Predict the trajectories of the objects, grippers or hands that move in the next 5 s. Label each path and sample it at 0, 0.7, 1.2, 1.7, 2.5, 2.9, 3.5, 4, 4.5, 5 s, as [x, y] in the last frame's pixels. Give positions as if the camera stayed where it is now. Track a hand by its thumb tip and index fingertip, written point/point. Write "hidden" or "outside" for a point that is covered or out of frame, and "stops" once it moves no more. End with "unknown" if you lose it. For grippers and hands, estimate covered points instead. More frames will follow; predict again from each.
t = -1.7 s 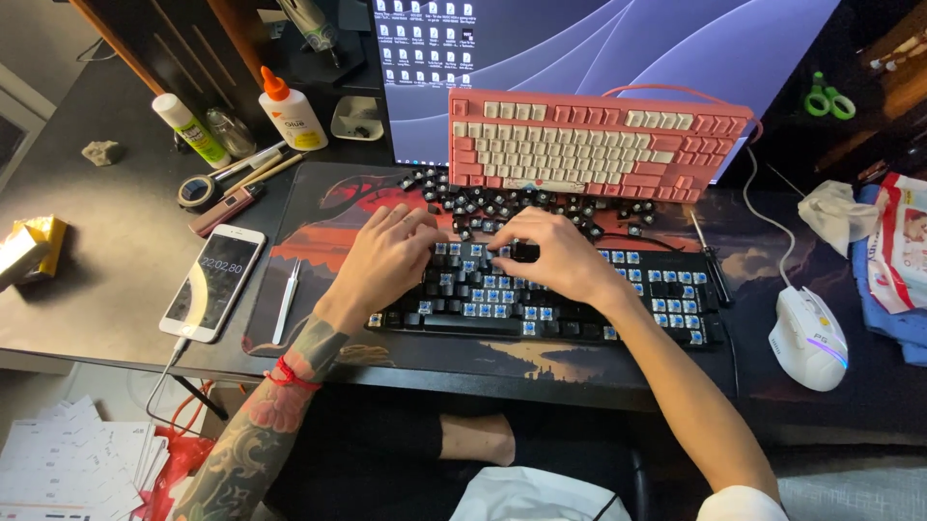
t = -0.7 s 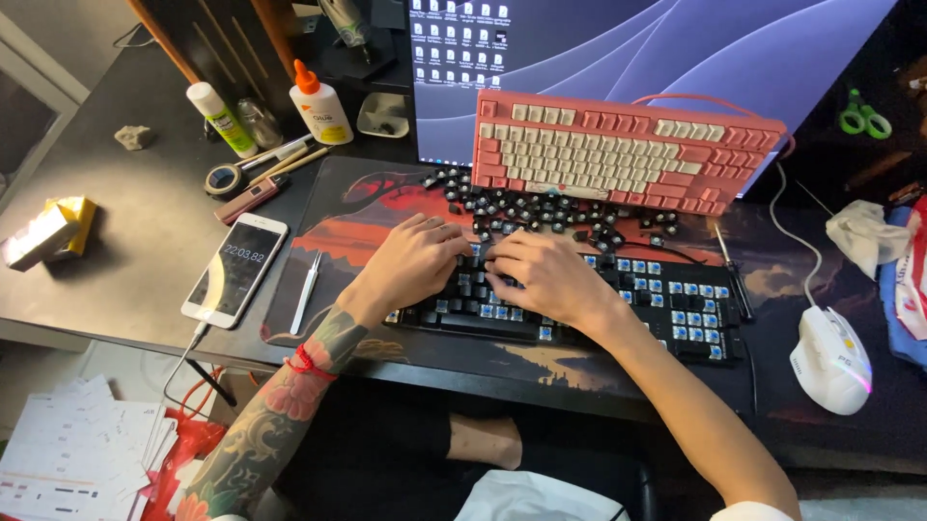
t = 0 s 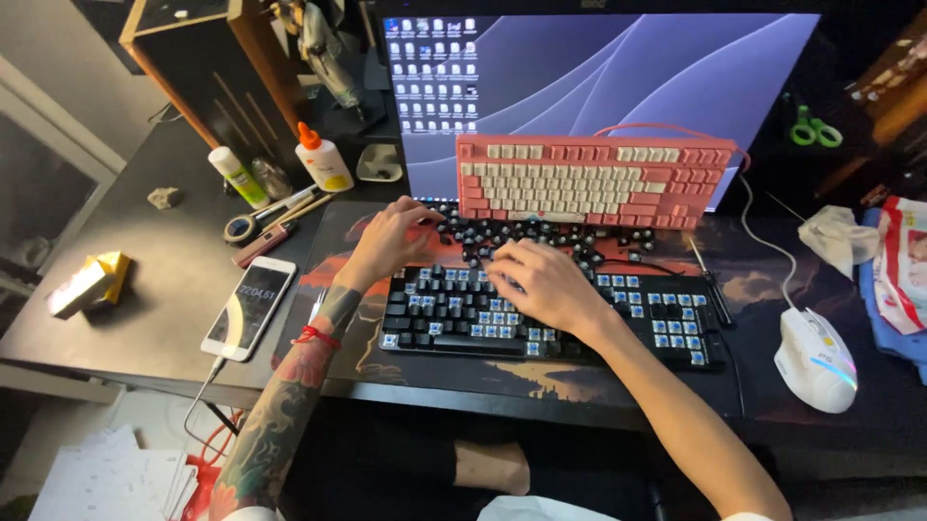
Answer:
white computer mouse: [817, 360] [817, 360] [817, 360] [817, 360] [817, 360] [809, 345] stops
left hand: [427, 237]/[437, 220] [447, 240]/[445, 230] [472, 233]/[482, 225] [514, 245]/[531, 215] [479, 245]/[488, 229] [454, 234]/[471, 237] [446, 255]/[452, 267] [453, 269]/[455, 270] stops
right hand: [493, 276]/[500, 281] [536, 252]/[537, 258] [531, 250]/[532, 237] [521, 246]/[522, 236] [589, 256]/[588, 248] [780, 355]/[805, 307] [790, 344]/[796, 309] stops

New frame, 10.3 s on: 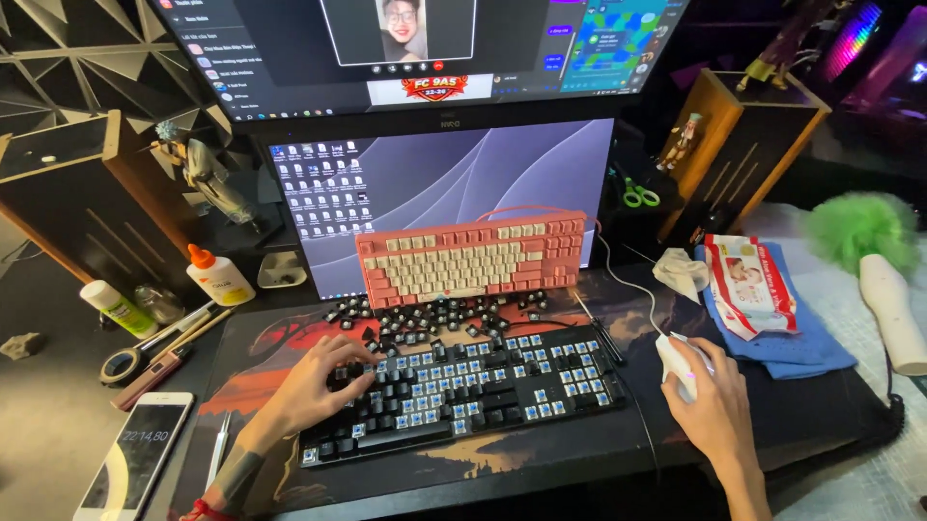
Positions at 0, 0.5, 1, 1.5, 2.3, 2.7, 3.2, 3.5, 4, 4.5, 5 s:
black keycap: hidden hidden hidden hidden [458, 307] [463, 299] [409, 344] [401, 363] [398, 366] [402, 372] [402, 386]
left hand: [374, 376]/[383, 364] [382, 387]/[378, 363] [373, 383]/[371, 366] [355, 370]/[358, 365] [357, 367]/[360, 366] [356, 366]/[360, 365] [410, 366]/[407, 333] [393, 372]/[398, 349] [390, 372]/[397, 351] [392, 372]/[406, 362] [395, 384]/[403, 381]
right hand: [671, 380]/[671, 343] [662, 365]/[656, 353] [501, 320]/[501, 318] [473, 323]/[472, 316] [465, 310]/[451, 297] [467, 303]/[468, 293] [420, 350]/[419, 349] [418, 365]/[397, 350] [410, 372]/[400, 364] [404, 380]/[412, 370] [407, 389]/[402, 376]

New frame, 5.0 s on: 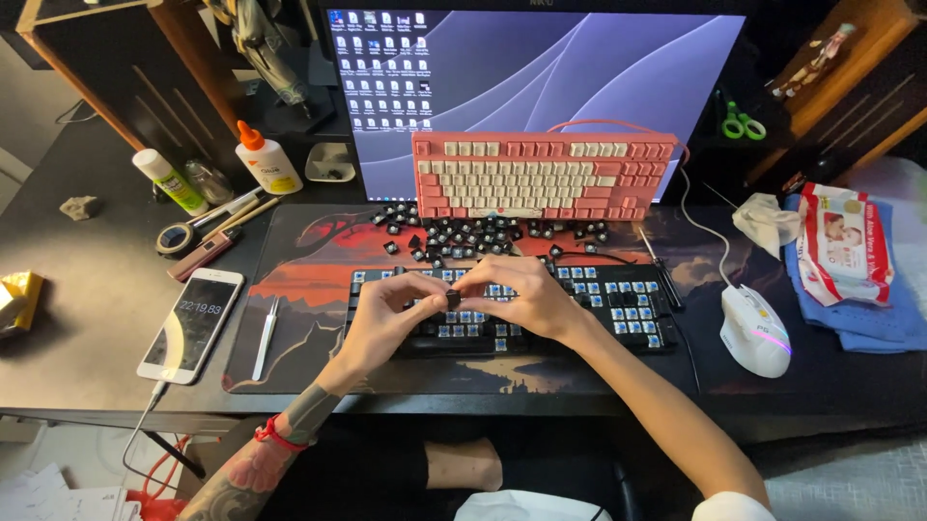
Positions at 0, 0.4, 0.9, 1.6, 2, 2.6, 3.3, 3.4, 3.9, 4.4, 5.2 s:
black keycap: [453, 298] [453, 299] [548, 314] [663, 332] [660, 334] [657, 287] [643, 282] stops
left hand: [446, 295]/[453, 294] [449, 299]/[450, 297] [463, 313]/[469, 318] [436, 299]/[435, 305] stops
right hand: [457, 302]/[454, 288] [456, 305]/[450, 286] [531, 340]/[526, 327] [661, 348]/[654, 334] [659, 349]/[651, 335] [653, 301]/[647, 288] [644, 290]/[640, 281] [653, 277]/[644, 268] [635, 258]/[628, 256] [552, 254]/[547, 249] [525, 243]/[524, 219]

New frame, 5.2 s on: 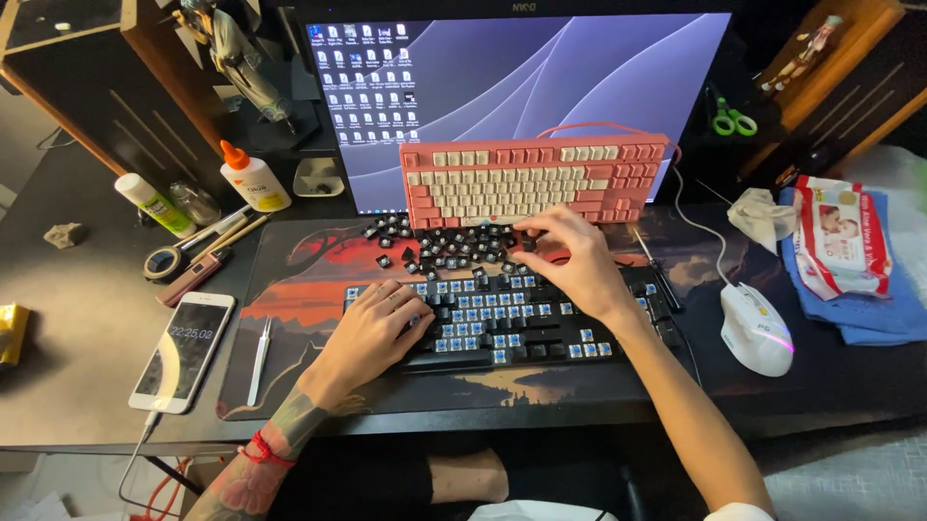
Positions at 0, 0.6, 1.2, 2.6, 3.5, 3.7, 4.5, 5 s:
black keycap: [519, 242] [518, 241] [510, 266] [506, 307] [480, 324] [459, 338] stops
left hand: [431, 313]/[424, 318] [430, 311]/[423, 320] [429, 310]/[422, 316] [438, 324]/[435, 321] [420, 330]/[443, 336] [419, 329]/[435, 344] [399, 305]/[422, 329] [419, 323]/[443, 335]
right hand: [520, 252]/[518, 228] [525, 251]/[510, 226] [517, 273]/[499, 256] [512, 316]/[502, 303] [485, 328]/[479, 319] [464, 341]/[461, 334] [479, 328]/[460, 345] [542, 243]/[522, 239]

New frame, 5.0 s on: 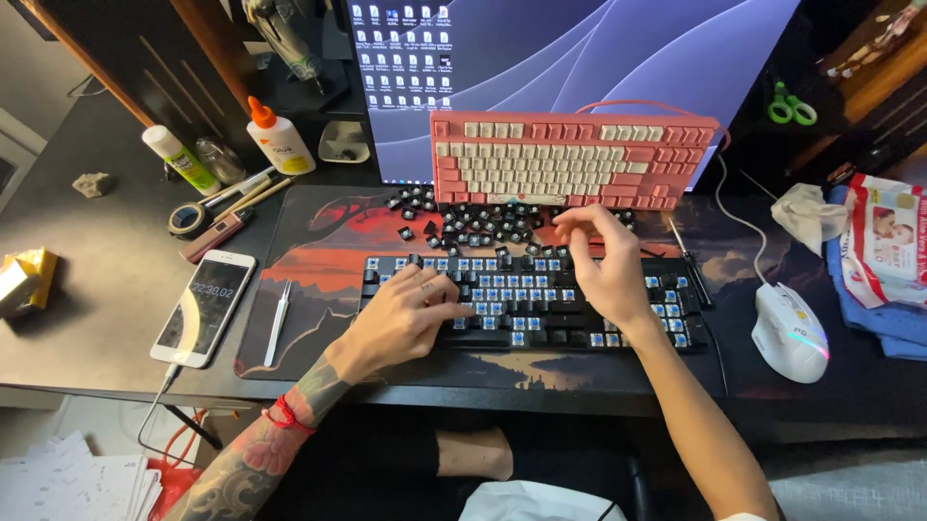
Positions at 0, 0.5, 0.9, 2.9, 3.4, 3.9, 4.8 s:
left hand: [442, 302]/[465, 316] [469, 334]/[491, 328] [480, 319]/[499, 284] [473, 436]/[450, 328] [513, 404]/[450, 392] [609, 483]/[575, 378] [440, 266]/[438, 263]
right hand: [575, 229]/[554, 224] [567, 228]/[583, 221] [577, 233]/[577, 269] unknown

